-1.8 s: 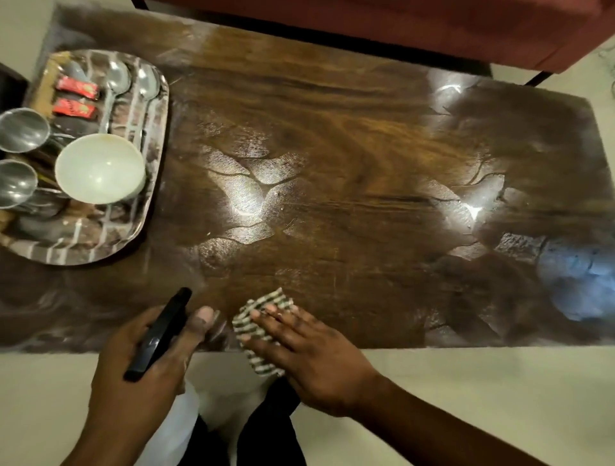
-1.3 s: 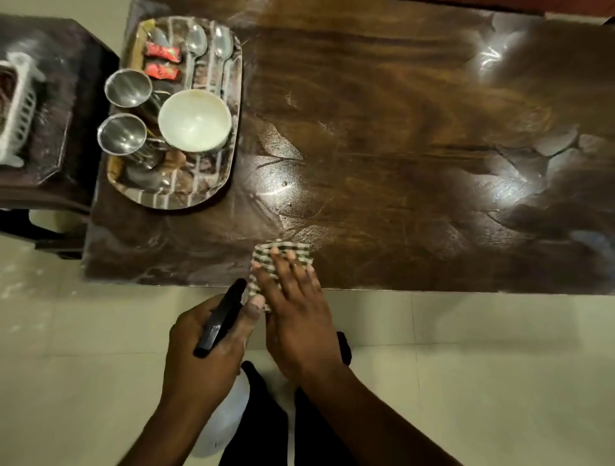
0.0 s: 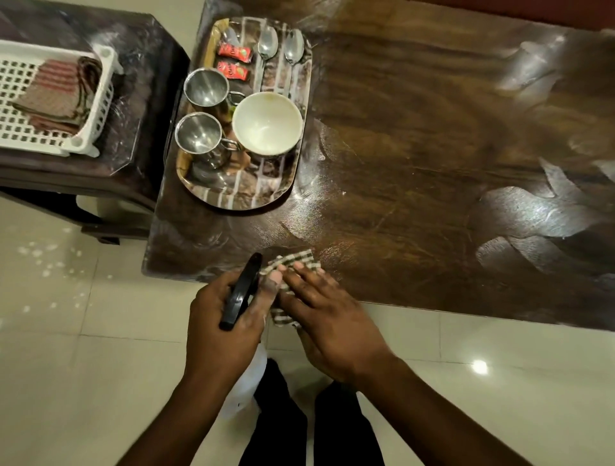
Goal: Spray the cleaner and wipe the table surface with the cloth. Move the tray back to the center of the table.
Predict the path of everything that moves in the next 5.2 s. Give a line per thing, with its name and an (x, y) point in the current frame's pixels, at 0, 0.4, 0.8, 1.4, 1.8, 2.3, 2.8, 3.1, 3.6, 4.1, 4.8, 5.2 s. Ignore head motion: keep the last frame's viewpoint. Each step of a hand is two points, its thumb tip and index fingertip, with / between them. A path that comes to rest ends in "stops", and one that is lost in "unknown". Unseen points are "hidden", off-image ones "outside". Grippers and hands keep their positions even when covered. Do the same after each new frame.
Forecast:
white spray bottle with black trigger: (240, 351) (208, 320) (161, 264) (169, 242) (178, 243) stops
green and white checkered cloth: (290, 282) (320, 302) (274, 255) (284, 251) (297, 248) stops
patterned serving tray with dishes: (246, 115) (246, 115) (246, 115) (246, 115) (246, 115) (246, 115) (255, 110) (287, 59) hidden outside outside (593, 109)
left hand: (275, 273)/(267, 297) (207, 248)/(219, 263) (120, 198)/(153, 197) (185, 216)/(148, 191) (271, 271)/(264, 261) (243, 216)/(220, 220) (246, 212)/(227, 209) (245, 180)/(213, 164) unknown
right hand: (306, 321)/(282, 284) (331, 312)/(308, 285) (291, 237)/(289, 236) (317, 225)/(320, 215) (328, 98)/(322, 98) (262, 5)/(257, 0) (274, 10)/(267, 8) outside outside unknown

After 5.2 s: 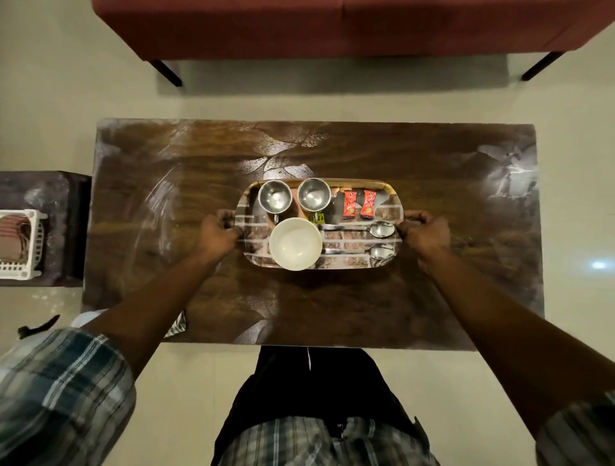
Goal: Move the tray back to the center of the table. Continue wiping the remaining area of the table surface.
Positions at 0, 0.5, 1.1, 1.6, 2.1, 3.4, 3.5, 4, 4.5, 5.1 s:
white spray bottle with black trigger: (77, 321) (77, 321) (77, 321) (77, 321) (77, 321) (89, 274) (92, 259) (121, 234) (112, 222) (95, 223)
green and white checkered cloth: (177, 325) (177, 325) (177, 325) (177, 325) (177, 325) (168, 278) (196, 227) (187, 166) (157, 158) (141, 134)
left hand: (238, 233)/(242, 223) (255, 224)/(258, 213) (251, 222)/(248, 214) (187, 274)/(184, 262) (30, 435)/(11, 438) (76, 223)/(81, 234) (80, 204)/(82, 224) (124, 182)/(116, 200) (115, 166)/(110, 174) (80, 163)/(94, 191)
right hand: (397, 222)/(402, 216) (390, 226)/(393, 220) (390, 221)/(396, 215) (264, 271)/(263, 256) (144, 368)/(149, 348) (174, 280)/(168, 259) (186, 243)/(193, 223) (183, 177)/(185, 158) (158, 174)/(150, 156) (139, 148)/(134, 131)

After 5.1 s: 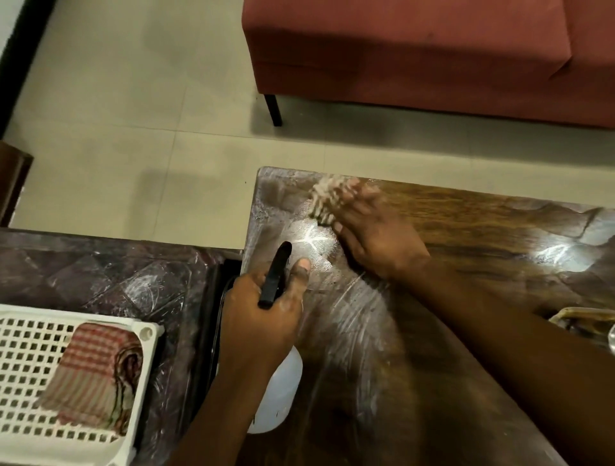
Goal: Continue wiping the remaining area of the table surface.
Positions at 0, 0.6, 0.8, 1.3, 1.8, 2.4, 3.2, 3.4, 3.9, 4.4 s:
white spray bottle with black trigger: (272, 363) (247, 372) (242, 382) (246, 422) outside outside outside outside outside outside
green and white checkered cloth: (333, 198) (270, 175) (252, 208) (319, 286) (324, 376) (277, 369) (252, 232) (239, 329) (412, 353) (461, 414)
left hand: (309, 263)/(290, 304) (267, 269)/(257, 307) (263, 281)/(248, 318) (298, 328)/(270, 364) (321, 384)/(296, 421) (295, 417)/(280, 442) outside outside outside outside
right hand: (339, 223)/(328, 193) (270, 192)/(265, 161) (260, 232)/(237, 211) (347, 302)/(327, 274) (340, 412)/(315, 385) (306, 413)/(282, 394) (257, 256)/(237, 225) (251, 365)/(232, 333) (373, 403)/(379, 353) (444, 444)/(448, 396)

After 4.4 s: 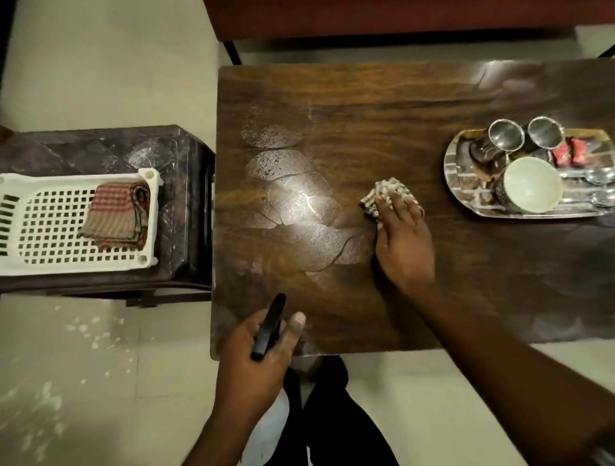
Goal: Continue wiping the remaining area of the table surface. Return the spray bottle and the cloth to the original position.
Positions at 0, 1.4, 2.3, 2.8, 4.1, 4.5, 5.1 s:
white spray bottle with black trigger: (264, 404) (185, 420) (171, 387) (167, 462) hidden hidden outside
green and white checkered cloth: (390, 202) (218, 272) (227, 265) (304, 345) hidden hidden outside
left hand: (298, 315)/(291, 333) (217, 340)/(218, 356) (200, 314)/(202, 337) (196, 370)/(204, 376) unknown
right hand: (381, 225)/(381, 195) (234, 305)/(220, 288) (247, 311)/(232, 286) (306, 393)/(285, 357) outside outside (53, 206)/(47, 188)

